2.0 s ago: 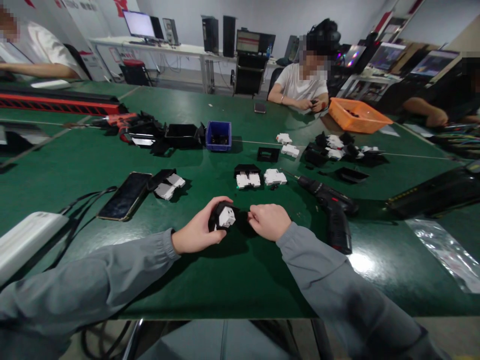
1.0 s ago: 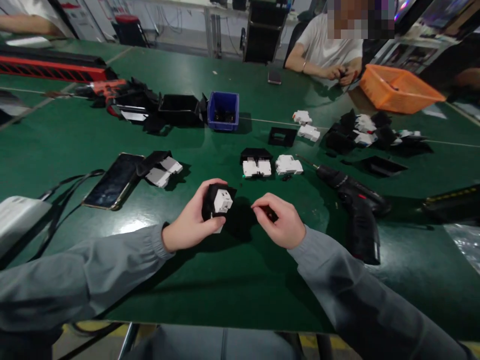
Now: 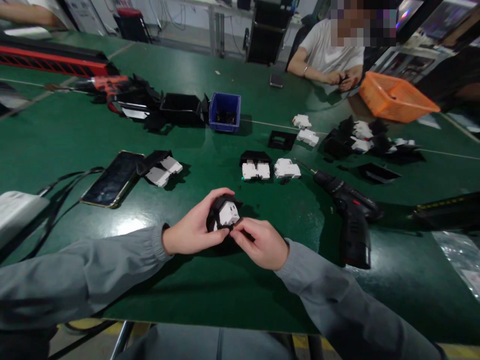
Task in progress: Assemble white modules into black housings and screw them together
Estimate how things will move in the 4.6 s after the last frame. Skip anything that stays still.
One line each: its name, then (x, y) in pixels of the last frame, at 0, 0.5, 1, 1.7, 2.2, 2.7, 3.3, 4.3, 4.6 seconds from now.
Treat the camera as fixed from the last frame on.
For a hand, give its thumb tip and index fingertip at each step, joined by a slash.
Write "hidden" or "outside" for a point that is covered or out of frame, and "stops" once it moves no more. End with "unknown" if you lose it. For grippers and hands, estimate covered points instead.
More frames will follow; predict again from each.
left hand: (227, 231)/(234, 193) (223, 229)/(235, 191) (229, 230)/(234, 193) (229, 222)/(228, 188) (232, 236)/(233, 193) (234, 237)/(235, 195) (229, 231)/(232, 192) (231, 239)/(235, 197) (231, 240)/(236, 196)
right hand: (232, 233)/(234, 239) (237, 231)/(236, 236) (244, 227)/(246, 234) (251, 216)/(250, 218) (229, 237)/(232, 238) (230, 243)/(234, 243) (241, 232)/(237, 232) (230, 241)/(235, 244) (228, 242)/(238, 243)

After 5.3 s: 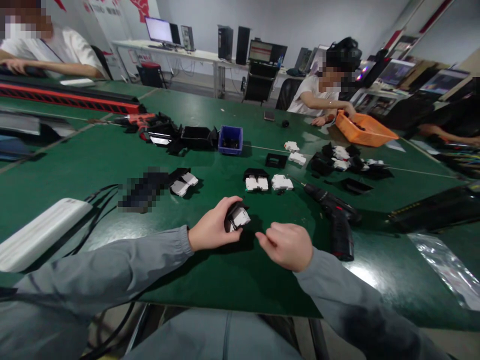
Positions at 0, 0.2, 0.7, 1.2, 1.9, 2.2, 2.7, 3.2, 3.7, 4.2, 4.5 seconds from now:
black housing with white module: (238, 217) (235, 209) (232, 204) (232, 202) (214, 184) (215, 186) (210, 186) (210, 186) (210, 187) (213, 189) (213, 190)
black cordless drill: (335, 212) (335, 212) (335, 219) (388, 187) (290, 214) (289, 214) (291, 214) (291, 215) stops
left hand: (239, 230)/(242, 199) (238, 222)/(237, 196) (235, 217)/(234, 194) (234, 215)/(233, 193) (219, 190)/(211, 172) (221, 192)/(215, 173) (221, 191)/(215, 173) (221, 191)/(215, 173) (222, 192)/(216, 173) (223, 195)/(218, 174) (224, 196)/(218, 174)
right hand: (259, 231)/(275, 245) (334, 208)/(345, 221) (333, 218)/(332, 225) (392, 208)/(372, 206) (294, 213)/(284, 219) (293, 214)/(284, 223) (292, 215)/(282, 225) (291, 216)/(282, 226) (292, 217)/(282, 228) (292, 219)/(281, 233) (291, 219)/(284, 233)

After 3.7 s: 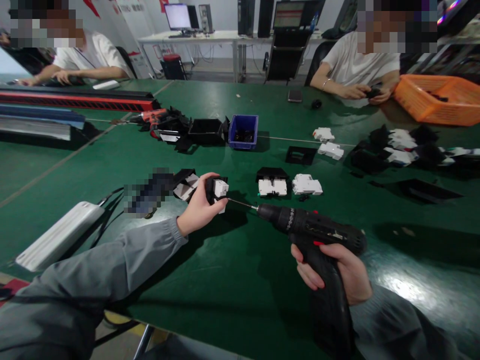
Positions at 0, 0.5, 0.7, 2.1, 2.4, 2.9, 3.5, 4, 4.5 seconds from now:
black housing with white module: (217, 190) (220, 192) (220, 193) (239, 180) (234, 179) stops
black cordless drill: (317, 242) (316, 244) (315, 244) (365, 245) (397, 225) (388, 226) (393, 236) (395, 231) (395, 231)
left hand: (226, 200)/(219, 177) (228, 204)/(222, 178) (228, 204)/(222, 177) (240, 203)/(251, 183) (264, 294)/(265, 283) (257, 278)/(254, 275) (267, 313)/(271, 312) outside (260, 325)/(258, 311)
right hand: (318, 244)/(300, 259) (317, 248)/(299, 266) (316, 247)/(304, 267) (396, 246)/(358, 252) (422, 217)/(394, 211) (406, 215)/(374, 225) (400, 293)/(413, 269) (227, 253)/(225, 226) (172, 199)/(181, 169)

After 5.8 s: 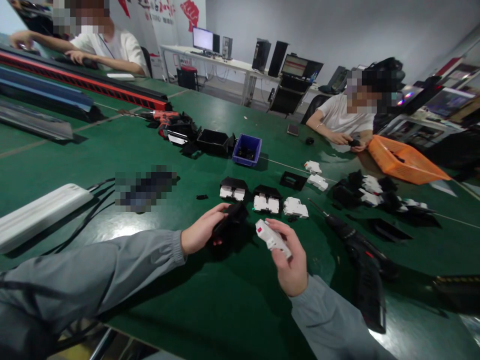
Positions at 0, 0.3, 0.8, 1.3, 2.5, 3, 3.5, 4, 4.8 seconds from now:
black plastic housing: (229, 229) (229, 227) (234, 229) (243, 245) (197, 335) (214, 316) (236, 289) (232, 241) (235, 248)
white module with red switch: (273, 239) (282, 228) (260, 244) (261, 244) (200, 321) (215, 301) (233, 281) (241, 241) (243, 249)
small black clip: (202, 197) (202, 197) (202, 197) (202, 197) (202, 197) (230, 212) (258, 227) (271, 237) (255, 251)
left hand: (232, 215)/(238, 212) (233, 213)/(241, 212) (239, 219)/(243, 212) (241, 247)/(248, 227) (186, 328)/(251, 301) (211, 322)/(235, 329) (211, 308)/(259, 268) (247, 264)/(249, 225) (248, 273)/(251, 226)
right hand: (272, 244)/(268, 226) (301, 221)/(278, 220) (257, 254)/(261, 231) (253, 259)/(268, 227) (216, 231)/(208, 216) (231, 238)/(222, 222) (263, 232)/(262, 222) (277, 236)/(271, 239) (246, 257)/(255, 268)

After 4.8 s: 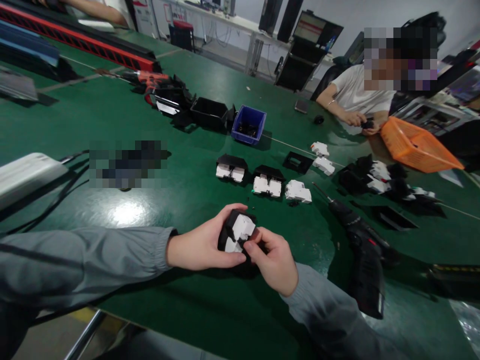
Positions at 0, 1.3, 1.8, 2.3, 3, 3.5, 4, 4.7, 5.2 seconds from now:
black plastic housing: (231, 232) (230, 255) (218, 198) (228, 211) (229, 218) (229, 218) (230, 221) (228, 211) (228, 205)
white module with red switch: (240, 233) (240, 260) (227, 200) (237, 212) (238, 220) (238, 220) (239, 224) (237, 215) (237, 207)
left hand: (245, 260)/(250, 210) (229, 286)/(258, 237) (236, 214)/(234, 188) (240, 232)/(243, 196) (237, 237)/(247, 200) (237, 238)/(247, 201) (237, 242)/(248, 203) (235, 230)/(243, 192) (232, 225)/(242, 182)
right hand: (244, 242)/(253, 254) (257, 210)/(256, 207) (260, 216)/(260, 214) (248, 235)/(249, 224) (244, 238)/(251, 220) (243, 240)/(244, 247) (259, 218)/(253, 206) (255, 210)/(251, 208) (240, 231)/(233, 229)

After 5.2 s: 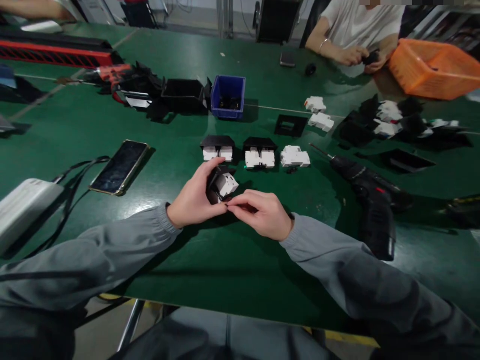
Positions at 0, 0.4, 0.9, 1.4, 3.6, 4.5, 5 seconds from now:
black cordless drill: (373, 195) (373, 195) (373, 195) (373, 195) outside (294, 198) (296, 198)
black plastic housing: (218, 185) (223, 186) (239, 188) (267, 180) (187, 170) (186, 157) (187, 157)
white module with red switch: (227, 185) (232, 189) (249, 188) (272, 173) (196, 167) (195, 158) (197, 158)
left hand: (228, 204)/(226, 158) (230, 204)/(231, 161) (255, 203)/(243, 171) (290, 179)/(267, 172) (203, 180)/(197, 158) (202, 167)/(193, 144) (204, 168)/(193, 144)
right hand: (232, 208)/(227, 207) (230, 205)/(236, 208) (263, 188)/(264, 213) (301, 178)/(299, 192) outside/(473, 164) (293, 207)/(278, 220) (294, 205)/(277, 217)

